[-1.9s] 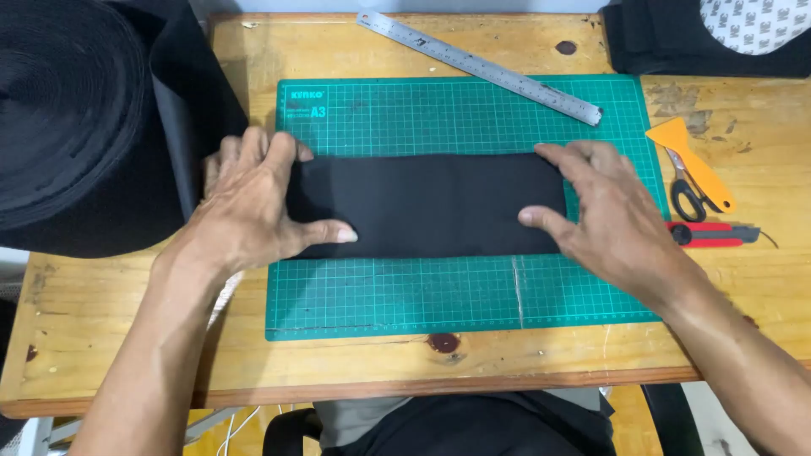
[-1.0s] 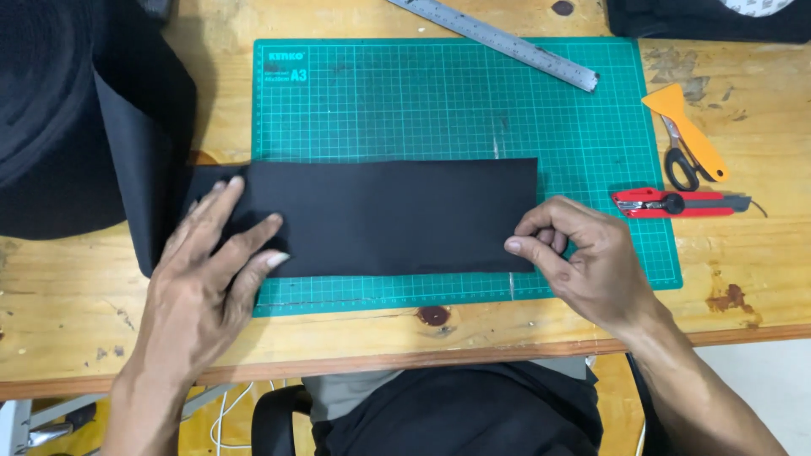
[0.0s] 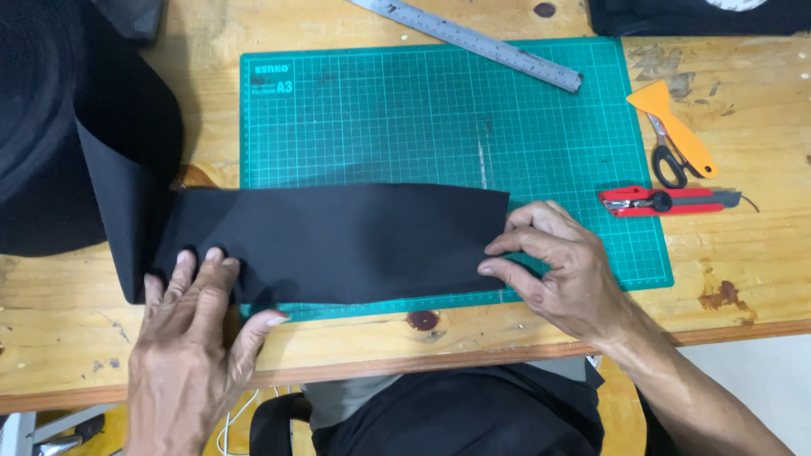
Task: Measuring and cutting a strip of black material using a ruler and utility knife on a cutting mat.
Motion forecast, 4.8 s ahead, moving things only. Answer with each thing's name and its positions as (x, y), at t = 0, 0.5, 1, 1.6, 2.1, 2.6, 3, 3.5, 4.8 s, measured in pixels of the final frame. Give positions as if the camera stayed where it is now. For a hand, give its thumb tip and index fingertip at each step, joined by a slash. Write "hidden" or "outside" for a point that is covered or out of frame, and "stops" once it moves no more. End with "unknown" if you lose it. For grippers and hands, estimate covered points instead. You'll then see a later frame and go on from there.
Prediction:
left hand: (280, 318)/(232, 265) (338, 277)/(247, 219) (331, 280)/(297, 216) (329, 281)/(324, 226) (327, 289)/(320, 230) (441, 308)/(439, 219) (447, 296)/(442, 220) (450, 295)/(441, 217) (362, 322)/(354, 236)
right hand: (479, 269)/(485, 254) (472, 254)/(499, 255) (485, 242)/(475, 218) (481, 255)/(470, 229) (470, 285)/(470, 233) (477, 276)/(469, 232) (491, 295)/(471, 256) (499, 272)/(475, 248) (489, 287)/(467, 260)

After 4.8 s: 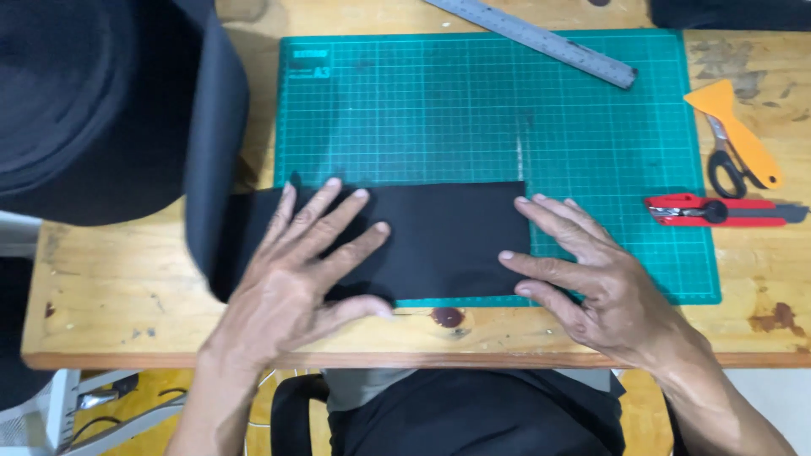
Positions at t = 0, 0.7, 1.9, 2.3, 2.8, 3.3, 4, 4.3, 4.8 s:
left hand: (388, 315)/(386, 228) (324, 305)/(316, 263) (234, 286)/(250, 326) (222, 293)/(231, 334) (234, 289)/(271, 279) (236, 296)/(268, 303) (240, 292)/(239, 332) (234, 296)/(273, 282) (233, 293)/(270, 292)
right hand: (521, 289)/(500, 260) (521, 287)/(493, 263) (539, 300)/(483, 281) (536, 300)/(488, 277) (533, 293)/(489, 280) (520, 302)/(491, 278) (520, 302)/(495, 277) (527, 297)/(502, 276) (525, 296)/(506, 284)

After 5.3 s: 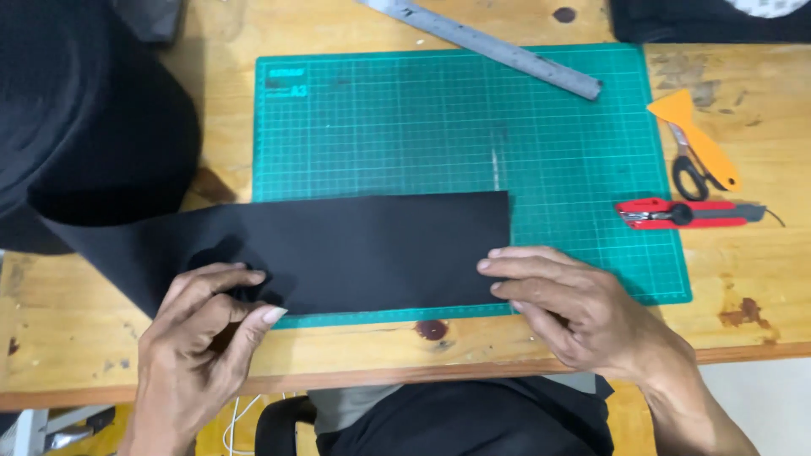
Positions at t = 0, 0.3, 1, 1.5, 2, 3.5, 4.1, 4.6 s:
left hand: (272, 310)/(262, 320) (294, 309)/(261, 318) (294, 310)/(277, 292) (292, 308)/(276, 287) (290, 309)/(282, 261) (277, 305)/(288, 288) (223, 311)/(251, 300) (245, 312)/(257, 299)
right hand: (513, 297)/(489, 292) (517, 301)/(491, 293) (503, 297)/(490, 273) (500, 294)/(487, 232) (497, 296)/(484, 233) (455, 298)/(387, 310) (510, 327)/(472, 298) (513, 313)/(512, 316)

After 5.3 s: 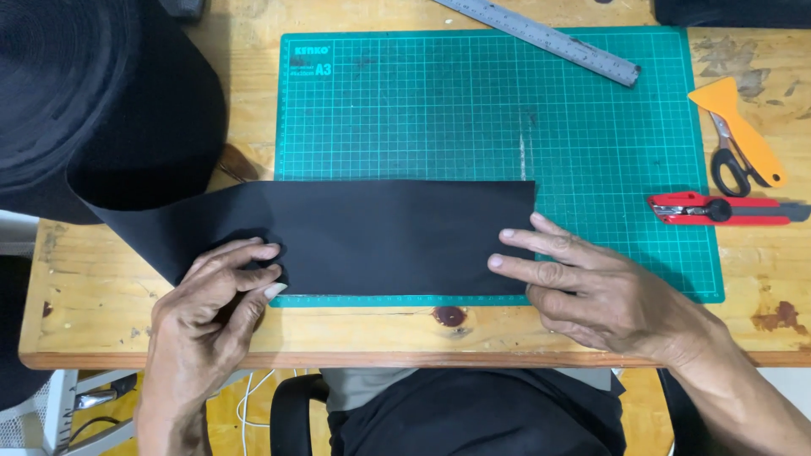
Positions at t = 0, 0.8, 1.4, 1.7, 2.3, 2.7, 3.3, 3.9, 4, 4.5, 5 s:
black fabric strip: (367, 238) (356, 241) (358, 239) (360, 240) (366, 238) (364, 237) (357, 239) (357, 261) (363, 263) (385, 240) (384, 232)
left hand: (265, 286)/(278, 277) (292, 289)/(287, 282) (310, 293)/(282, 284) (309, 291)/(280, 285) (311, 293)/(287, 280) (311, 294)/(287, 279) (258, 302)/(281, 273) (231, 274)/(224, 274) (233, 260)/(230, 263) (342, 172)/(306, 106) (332, 268)/(295, 279)
right hand: (535, 317)/(533, 316) (319, 296)/(355, 229) (377, 300)/(394, 243) (424, 294)/(433, 252) (494, 293)/(514, 262) (501, 296)/(512, 222) (526, 305)/(498, 255) (572, 233)/(569, 234) (579, 223)/(563, 224) (539, 232)/(572, 173) (544, 223)/(559, 196)

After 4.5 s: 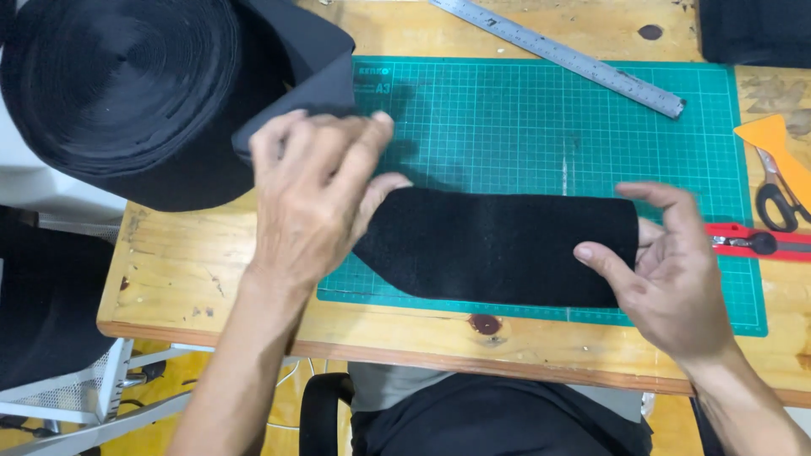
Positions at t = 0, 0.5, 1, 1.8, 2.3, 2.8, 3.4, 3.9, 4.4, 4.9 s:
black fabric strip: (437, 243) (433, 238) (443, 239) (434, 199) (446, 213) (410, 227) (414, 241) stops
left hand: (411, 177)/(386, 118) (385, 266)/(350, 273) (429, 289)/(415, 256) (335, 227)/(331, 182) (361, 213)/(333, 213) (344, 248)/(299, 231) (348, 283)/(330, 269) (342, 281)/(323, 266) stops
right hand: (582, 249)/(618, 195) (587, 241)/(603, 216) (594, 244)/(599, 229) (561, 260)/(577, 227) (557, 257)/(605, 216) (559, 253)/(561, 247) (561, 245)/(555, 235) (542, 290)/(550, 232) stops

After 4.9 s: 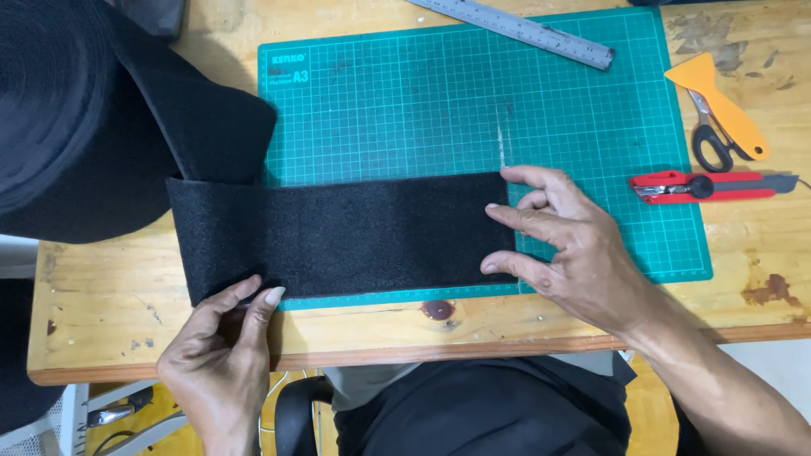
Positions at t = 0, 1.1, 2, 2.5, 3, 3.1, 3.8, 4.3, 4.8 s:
left hand: (276, 291)/(254, 278) (272, 290)/(251, 279) (455, 250)/(470, 208) (478, 273)/(498, 205) (481, 275)/(503, 205) (480, 276)/(504, 206) (482, 275)/(505, 205) stops
right hand: (484, 269)/(484, 207) (453, 278)/(489, 215) (458, 270)/(488, 232) (547, 226)/(538, 200) (516, 252)/(510, 228) stops

